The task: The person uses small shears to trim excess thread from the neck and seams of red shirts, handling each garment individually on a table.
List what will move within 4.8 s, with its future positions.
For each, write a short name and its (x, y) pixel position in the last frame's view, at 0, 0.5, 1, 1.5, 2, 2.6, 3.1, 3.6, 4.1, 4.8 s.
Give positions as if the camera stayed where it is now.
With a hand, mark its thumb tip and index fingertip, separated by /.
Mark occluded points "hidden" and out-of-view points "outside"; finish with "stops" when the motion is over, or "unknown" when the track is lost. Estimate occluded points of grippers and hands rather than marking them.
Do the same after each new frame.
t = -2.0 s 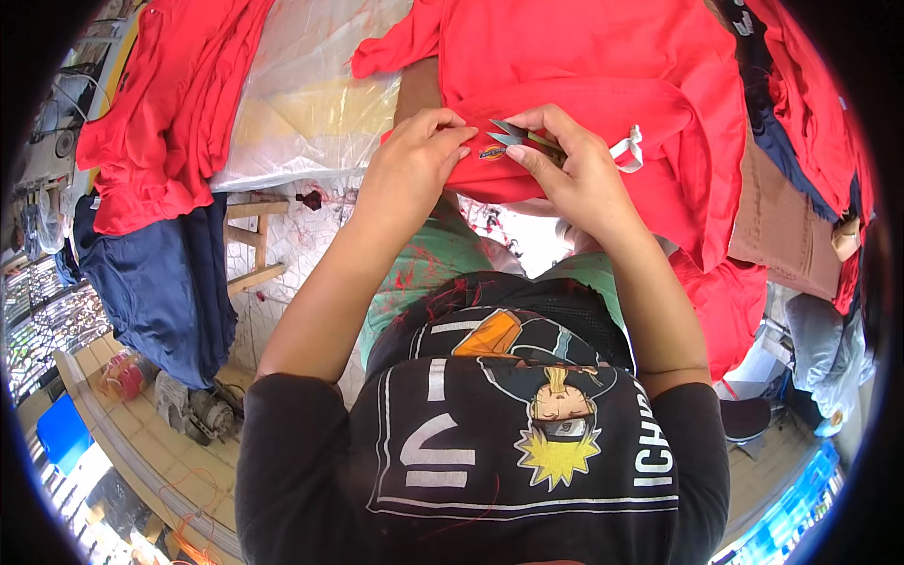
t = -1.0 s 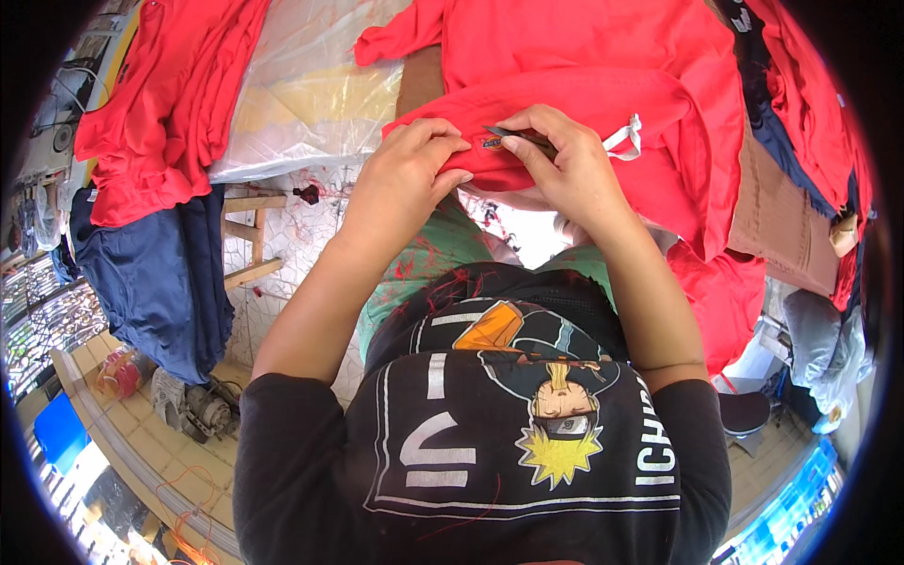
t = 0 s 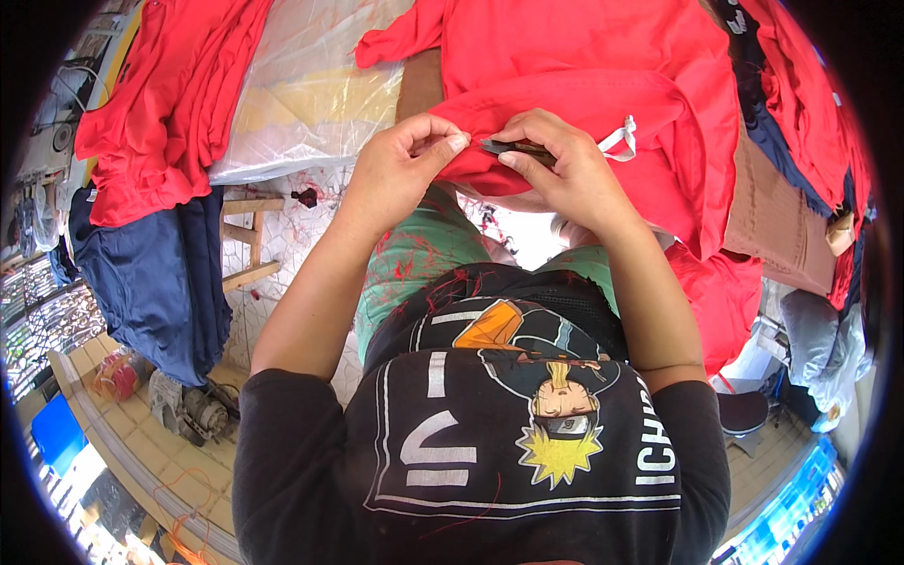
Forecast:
small thread shears with white ribbon: (517, 148) (570, 99) (727, 137) (701, 88) (700, 19) (647, 140) (677, 157) (640, 158) (661, 163) (650, 157)
red T-shirt with logo label: (579, 107) (569, 110) (554, 52) outside outside (508, 57) (517, 70) (526, 58) stops
left hand: (455, 142)/(459, 142) (224, 227)/(216, 208) (226, 49)/(212, 32) (443, 120)/(433, 76) (366, 104)/(391, 77) (572, 143)/(588, 127) (525, 238)/(521, 226) (600, 142)/(597, 128) (628, 156)/(631, 136) (602, 153)/(589, 167)
right hand: (506, 158)/(505, 140) (554, 107)/(559, 87) (712, 128)/(725, 116) (687, 73)/(692, 65) outside/(676, 2) (620, 138)/(621, 130) (652, 147)/(644, 133) (625, 157)/(630, 136) (640, 146)/(639, 144) (628, 155)/(624, 135)

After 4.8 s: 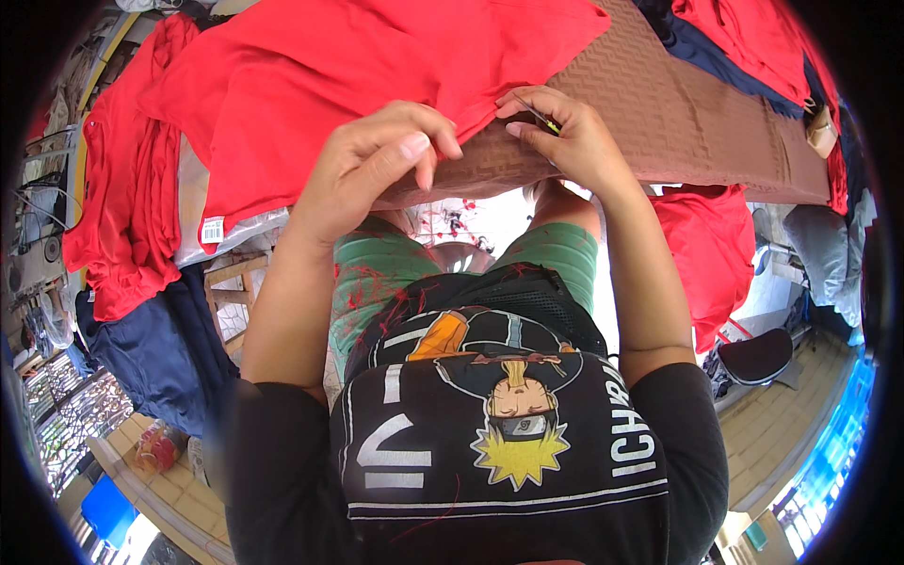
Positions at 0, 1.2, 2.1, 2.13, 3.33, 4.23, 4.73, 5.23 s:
small thread shears with white ribbon: (542, 120) (544, 98) (519, 137) (520, 139) (531, 130) (531, 142) (539, 142) (530, 146)
red T-shirt with logo label: (370, 78) (350, 83) (354, 92) stops
left hand: (427, 149)/(430, 166) (495, 123)/(491, 118) (482, 124)/(482, 124) (484, 126)/(484, 126) (479, 146)/(471, 125) (481, 139)/(480, 128) (483, 143)/(477, 139) (482, 139)/(479, 138)
right hand: (516, 128)/(506, 109) (502, 104)/(514, 94) (509, 149)/(507, 134) (509, 150)/(507, 135) (493, 134)/(492, 133) (500, 147)/(504, 130) (525, 156)/(528, 135) (518, 156)/(517, 138)

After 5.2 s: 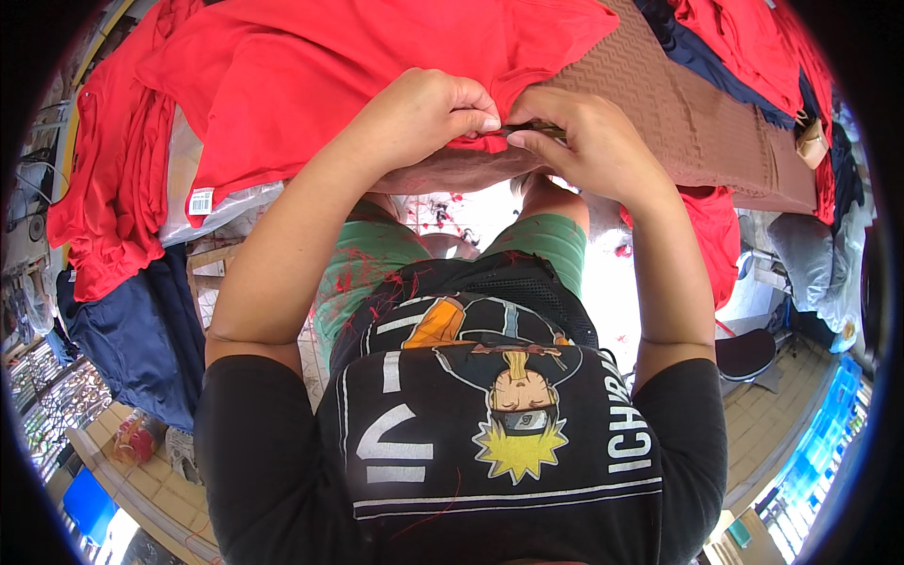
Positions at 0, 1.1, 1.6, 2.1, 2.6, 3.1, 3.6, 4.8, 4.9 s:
small thread shears with white ribbon: (534, 130) (528, 137) (515, 145) (526, 155) (492, 147) (490, 158) (513, 137) (522, 128) (523, 132)
left hand: (486, 121)/(482, 121) (465, 170)/(470, 131) (418, 278)/(408, 266) (446, 185)/(443, 156) (441, 172)/(437, 162) (445, 159)/(434, 152) (416, 195)/(412, 187) (438, 138)/(426, 123) (441, 140)/(429, 125)
right hand: (521, 139)/(521, 122) (520, 153)/(515, 120) (508, 152)/(482, 131) (516, 168)/(499, 130) (483, 158)/(479, 133) (487, 165)/(478, 149) (505, 153)/(498, 126) (492, 136)/(494, 115) (493, 140)/(496, 116)

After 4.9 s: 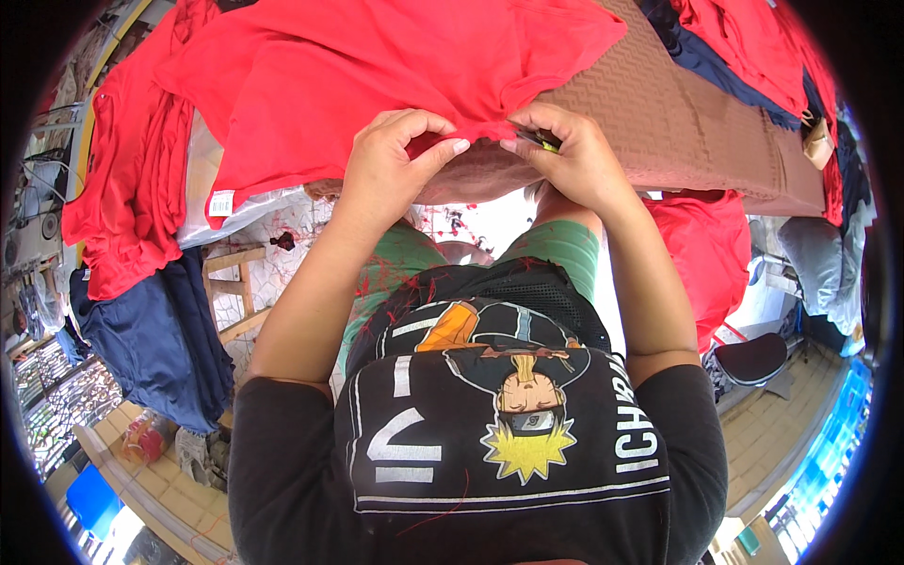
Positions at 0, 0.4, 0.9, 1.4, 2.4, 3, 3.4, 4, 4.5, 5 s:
small thread shears with white ribbon: (537, 138) (528, 129) (509, 126) (507, 122) (552, 117) (549, 113) (548, 117) (568, 120) (545, 144) (524, 157)
red T-shirt with logo label: (381, 68) (378, 64) (377, 65) (378, 68) (385, 61) (380, 64) (378, 64) (391, 63) (403, 64) (399, 72)
left hand: (458, 146)/(447, 132) (462, 144)/(457, 133) (464, 149)/(463, 135) (464, 148)/(463, 138) (472, 121)/(468, 106) (463, 126)/(465, 120) (455, 117)/(467, 113) outside (479, 185)/(467, 159) (479, 175)/(475, 162)
right hand: (509, 147)/(510, 124) (522, 148)/(515, 114) (514, 141)/(495, 116) (513, 131)/(497, 109) (511, 116)/(518, 112) (513, 121)/(519, 112) (520, 125)/(523, 102) (537, 125)/(544, 103) (546, 160)/(548, 130) (550, 166)/(537, 151)

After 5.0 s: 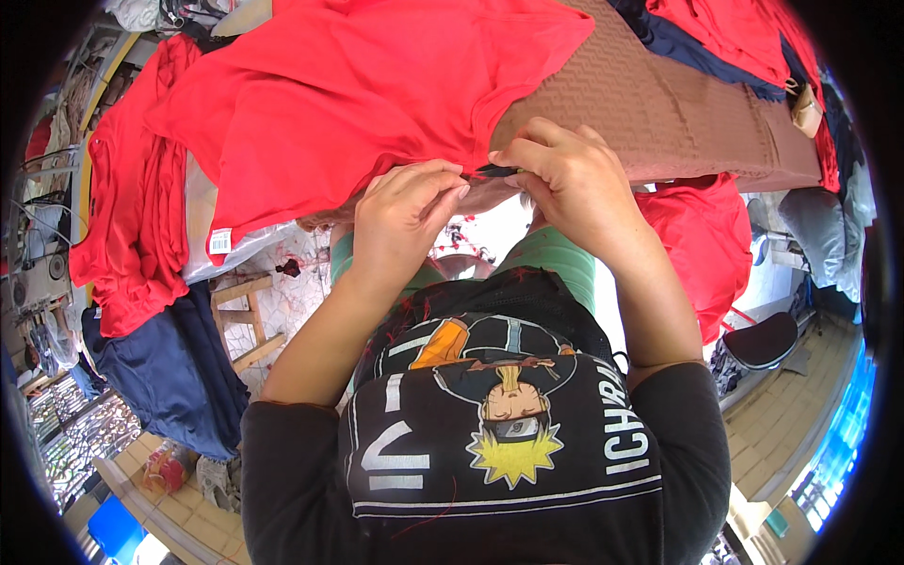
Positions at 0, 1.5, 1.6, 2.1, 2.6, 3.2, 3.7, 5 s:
small thread shears with white ribbon: (500, 171) (615, 93) (548, 90) (515, 75) (556, 87) (527, 160) (573, 89) hidden
red T-shirt with logo label: (370, 102) (375, 43) (370, 37) (340, 41) (345, 40) (363, 68) (387, 45) (445, 1)
left hand: (460, 193)/(454, 181) (455, 108)/(477, 93) (448, 91)/(470, 69) (449, 59)/(448, 48) (447, 92)/(450, 83) (485, 106)/(475, 97) outside unknown
right hand: (527, 176)/(512, 164) (576, 98)/(570, 65) (513, 104)/(509, 71) (480, 76)/(490, 44) (509, 80)/(515, 60) (503, 169)/(495, 148) (570, 103)/(555, 80) unknown

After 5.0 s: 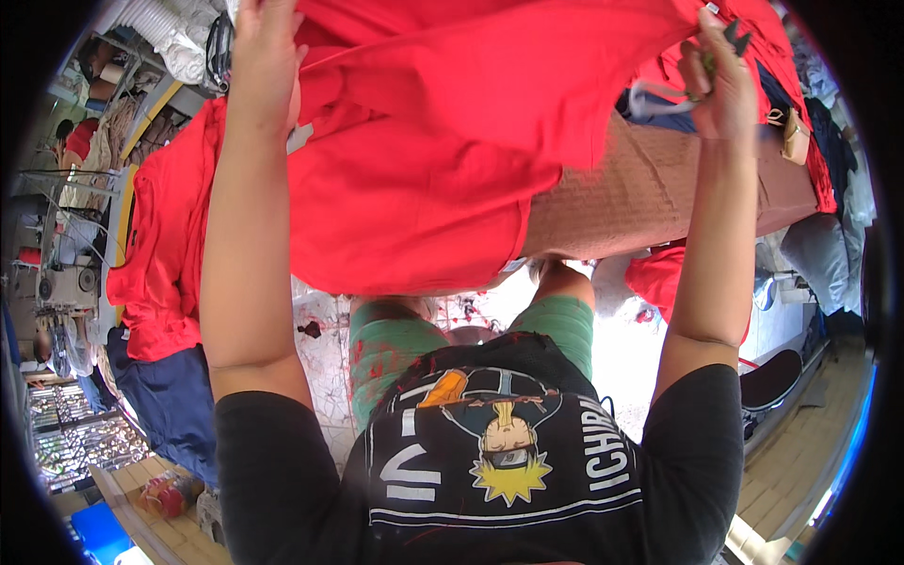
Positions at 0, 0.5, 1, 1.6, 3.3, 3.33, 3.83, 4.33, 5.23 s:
small thread shears with white ribbon: (723, 49) (624, 189) (555, 232) (551, 231) (510, 219) (510, 221) (504, 233) (556, 201) (556, 234)
red T-shirt with logo label: (438, 120) (432, 194) (434, 194) (434, 192) (421, 193) (421, 191) (425, 194) (434, 183) (430, 197)
left hand: outside (395, 228)/(398, 229) (499, 240)/(501, 221) (486, 211)/(487, 212) (473, 222)/(473, 218) (472, 220)/(472, 217) (472, 216)/(474, 214) (468, 242)/(472, 239) (525, 244)/(523, 235)
right hand: (692, 28)/(688, 41) (590, 196)/(587, 190) (532, 241)/(529, 221) (532, 241)/(526, 224) (496, 226)/(499, 213) (498, 228)/(499, 215) (497, 238)/(495, 227) (546, 212)/(545, 193) (544, 237)/(540, 229)

